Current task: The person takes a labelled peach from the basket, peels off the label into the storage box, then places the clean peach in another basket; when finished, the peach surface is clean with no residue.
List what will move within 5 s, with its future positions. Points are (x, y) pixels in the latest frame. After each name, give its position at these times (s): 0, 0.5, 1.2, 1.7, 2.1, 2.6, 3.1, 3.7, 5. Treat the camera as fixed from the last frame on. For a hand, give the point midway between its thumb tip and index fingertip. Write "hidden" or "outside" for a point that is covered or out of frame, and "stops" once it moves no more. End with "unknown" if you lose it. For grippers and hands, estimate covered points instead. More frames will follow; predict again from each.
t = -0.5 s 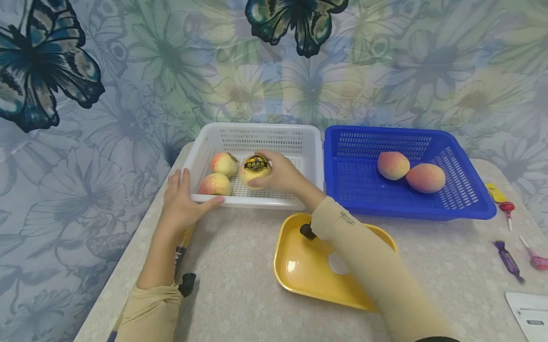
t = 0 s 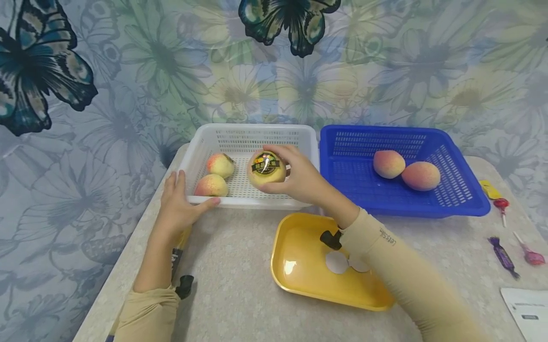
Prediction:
yellow-pink peach: (266, 170) (297, 177) (309, 186) (315, 190) (314, 191) (310, 198) (317, 198) (362, 191) (407, 179)
round black-gold sticker label: (266, 164) (297, 172) (308, 180) (312, 185) (312, 186) (308, 185) (304, 183) (314, 231) (315, 256)
left hand: (191, 183) (193, 183) (284, 186) (302, 195) (302, 197) (287, 177) (286, 182) (302, 231) (325, 221)
right hand: (254, 168) (283, 175) (296, 183) (297, 186) (297, 188) (292, 195) (304, 196) (349, 188) (397, 174)

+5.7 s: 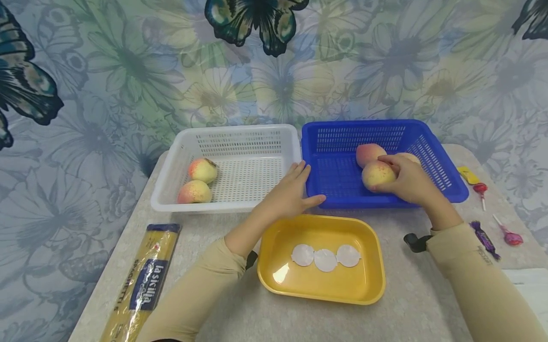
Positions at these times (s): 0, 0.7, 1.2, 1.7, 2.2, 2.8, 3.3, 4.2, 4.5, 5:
left hand: (309, 181) (308, 182) (275, 178) (195, 181) (174, 193) unknown
right hand: (367, 172) (363, 179) (359, 167) (315, 159) (251, 166) (200, 184) (192, 184) (183, 192) stops

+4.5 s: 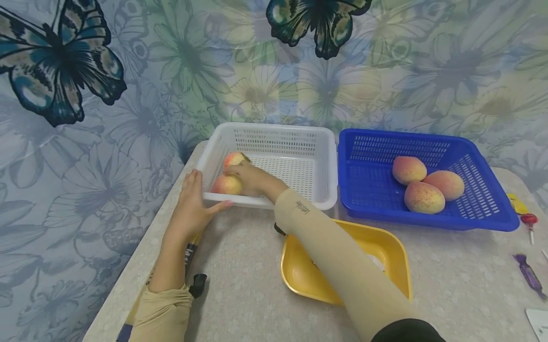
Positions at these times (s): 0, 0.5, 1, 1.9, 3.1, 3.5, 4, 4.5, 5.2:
yellow-pink pointed peach: (228, 185) (231, 184) (239, 184) (273, 155) (327, 177) (328, 182) (326, 184) (328, 187) (334, 188)
round black-gold sticker label: hidden hidden (228, 183) (261, 151) (318, 174) (320, 179) (315, 186) (309, 180) (303, 186)
right hand: (221, 182) (223, 180) (229, 180) (264, 152) (321, 177) (321, 181) (318, 185) (322, 187) (328, 188)

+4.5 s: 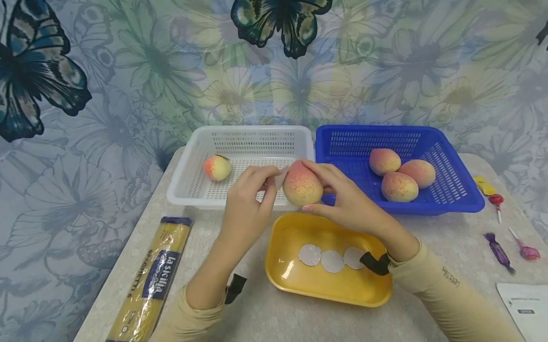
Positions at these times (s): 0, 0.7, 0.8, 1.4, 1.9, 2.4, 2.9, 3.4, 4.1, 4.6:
yellow-pink pointed peach: (302, 184) (308, 185) (313, 184) (336, 177) (349, 174) (359, 174) (373, 171) (368, 167) (357, 171) (357, 172)
round black-gold sticker label: (280, 178) (275, 184) (276, 190) (308, 261) (344, 277) (354, 286) stops
left hand: (269, 177) (262, 184) (262, 189) (298, 259) (335, 273) (344, 276) (331, 228) (322, 186) stops
right hand: (296, 184) (302, 185) (306, 184) (330, 177) (343, 173) (354, 173) (365, 171) (358, 166) (346, 168) (346, 170)

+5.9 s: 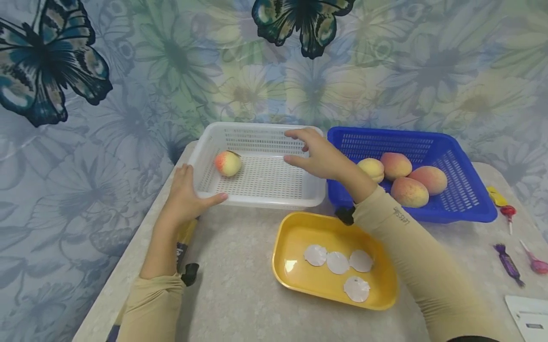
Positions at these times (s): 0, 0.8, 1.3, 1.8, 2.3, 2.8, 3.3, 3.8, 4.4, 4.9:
small yellow-red peach: (228, 163) (227, 163) (226, 163) (224, 170) (222, 176) (223, 178) (227, 172) (244, 159) (279, 164) (296, 177)
round black-gold sticker label: (234, 153) hidden hidden hidden (219, 166) (223, 170) (225, 165) (244, 152) (281, 157) (299, 171)
right hand: (278, 147) (219, 162) (215, 163) (215, 168) (214, 166) (212, 180) (219, 177) (235, 159) (270, 162) (289, 174)

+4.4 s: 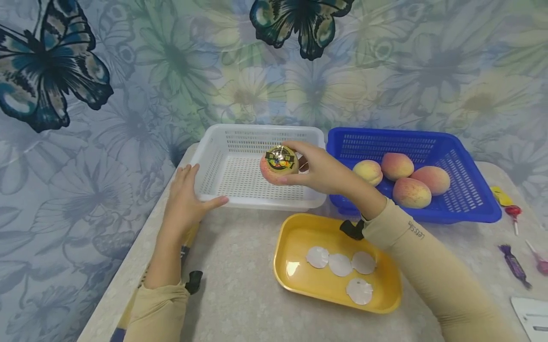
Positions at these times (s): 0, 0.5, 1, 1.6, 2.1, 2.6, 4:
small yellow-red peach: (279, 165) (296, 178) (303, 183) (304, 189) (330, 186) (349, 182) (382, 179)
round black-gold sticker label: (280, 159) (299, 173) (306, 178) (296, 170) (298, 202) (316, 250) (331, 280)
left hand: (205, 181) (264, 175) (296, 187) (280, 166) (283, 195) (308, 241) (328, 234)
right hand: (270, 163) (289, 176) (293, 182) (296, 186) (323, 184) (344, 179) (374, 177)

